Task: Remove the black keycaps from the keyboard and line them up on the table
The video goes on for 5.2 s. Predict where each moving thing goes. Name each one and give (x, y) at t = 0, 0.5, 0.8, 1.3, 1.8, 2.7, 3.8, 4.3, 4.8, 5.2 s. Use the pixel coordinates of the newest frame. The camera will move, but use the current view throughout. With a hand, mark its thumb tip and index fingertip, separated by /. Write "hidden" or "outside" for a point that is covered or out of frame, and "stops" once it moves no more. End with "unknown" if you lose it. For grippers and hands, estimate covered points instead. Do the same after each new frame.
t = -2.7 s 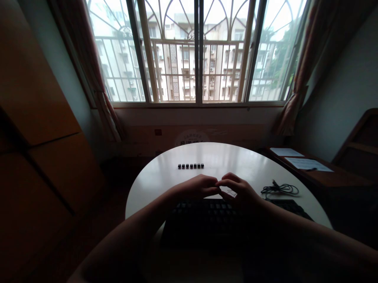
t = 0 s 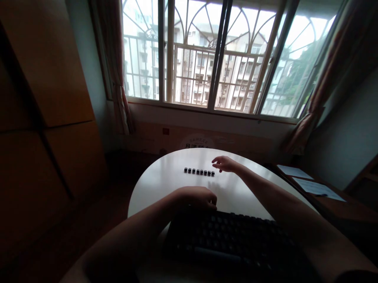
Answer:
wire keycap puller: hidden (265, 198) (257, 189) (242, 194) (244, 189) (243, 194) (239, 199) (236, 195) (238, 191) (242, 191)
right hand: (213, 165)/(212, 164) (262, 189)/(246, 193) (248, 190)/(239, 186) (235, 195)/(228, 192) (236, 188)/(231, 187) (233, 192)/(228, 192) (230, 198)/(223, 196) (228, 197)/(222, 196) (232, 195)/(227, 191) (238, 189)/(239, 196)

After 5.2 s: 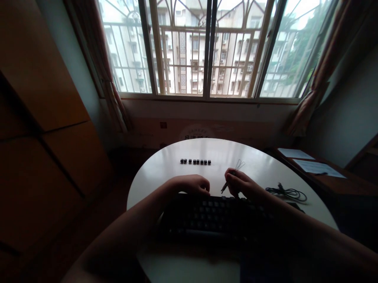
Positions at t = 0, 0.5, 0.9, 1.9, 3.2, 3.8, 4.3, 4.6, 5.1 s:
wire keycap puller: (231, 178) (232, 182) (232, 183) (230, 183) (231, 184) (230, 183) (230, 182) (230, 187) (231, 186)
right hand: (226, 176)/(229, 182) (226, 183)/(228, 187) (225, 186)/(228, 190) (224, 185)/(228, 189) (225, 186)/(228, 189) (223, 187)/(228, 189) (224, 182)/(228, 187) (222, 194)/(226, 196) (224, 187)/(227, 193)

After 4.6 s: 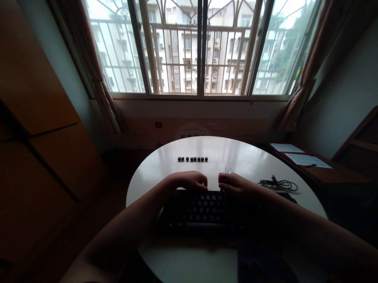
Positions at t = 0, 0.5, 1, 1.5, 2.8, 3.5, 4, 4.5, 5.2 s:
wire keycap puller: (226, 180) (227, 180) (240, 167) (227, 184) hidden hidden hidden hidden hidden
black keycap: (221, 193) (221, 192) (226, 176) (211, 178) (212, 178) (216, 178) (220, 164) (211, 160) (209, 160)
left hand: (206, 191)/(206, 191) (206, 190)/(206, 190) (206, 191)/(205, 191) (213, 185)/(212, 183) (215, 184)/(214, 188) (215, 183)/(216, 186) (210, 193)/(212, 192) stops
right hand: (218, 187)/(223, 189) (220, 181)/(224, 186) (233, 163)/(235, 173) (223, 190)/(221, 191) (221, 184)/(213, 182) (217, 180)/(216, 176) (220, 166)/(219, 164) (212, 162)/(210, 160) (209, 163)/(208, 160)

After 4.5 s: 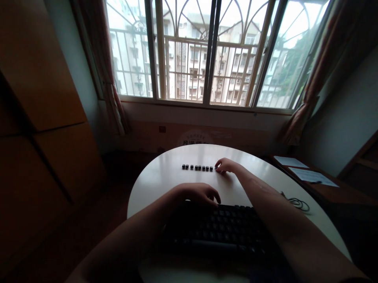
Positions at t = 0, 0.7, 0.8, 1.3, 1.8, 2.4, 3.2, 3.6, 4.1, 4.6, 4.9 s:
wire keycap puller: hidden hidden hidden hidden hidden (250, 177) (252, 187) (251, 191) stops
right hand: (217, 172)/(215, 169) (215, 173)/(214, 169) (215, 173)/(214, 169) (214, 172)/(214, 169) (224, 149)/(220, 154) (250, 159)/(236, 174) (244, 191)/(239, 190) (243, 194)/(241, 196) (244, 194)/(242, 196) (244, 196)/(240, 195) (243, 196)/(240, 199)

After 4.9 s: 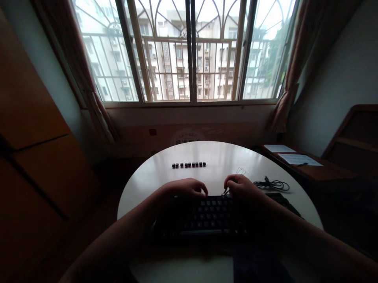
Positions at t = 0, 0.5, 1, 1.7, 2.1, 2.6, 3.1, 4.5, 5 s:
wire keycap puller: (233, 182) (231, 180) (230, 182) (227, 185) (231, 187) (234, 181) (227, 194) hidden hidden
black keycap: hidden hidden (224, 199) (224, 199) (223, 198) (218, 182) (208, 188) (216, 191) (218, 192)
left hand: (205, 198)/(208, 197) (205, 198)/(208, 196) (206, 199)/(208, 196) (206, 199)/(208, 196) (206, 199)/(208, 196) (206, 198)/(208, 196) (211, 193)/(206, 195) (216, 200)/(217, 203) (215, 201)/(218, 203)
right hand: (226, 186)/(225, 189) (222, 181)/(226, 185) (222, 183)/(226, 189) (220, 187)/(223, 191) (223, 185)/(226, 193) (227, 181)/(228, 186) (222, 198)/(218, 199) (222, 198)/(214, 190) (221, 199)/(215, 194)

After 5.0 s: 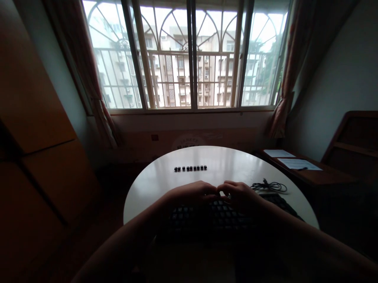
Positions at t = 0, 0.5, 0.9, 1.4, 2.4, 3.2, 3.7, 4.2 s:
wire keycap puller: hidden hidden hidden hidden hidden (238, 172) (238, 180) (236, 179)
black keycap: (219, 191) (218, 197) (218, 178) (211, 167) stops
left hand: (216, 199)/(219, 202) (199, 193)/(202, 193) (200, 197)/(200, 196) stops
right hand: (222, 198)/(217, 193) (223, 200)/(218, 197) (222, 181)/(218, 178) (212, 171)/(212, 170) (210, 171)/(208, 168) (228, 162)/(224, 170) (231, 184)/(228, 182) (230, 183)/(227, 179)

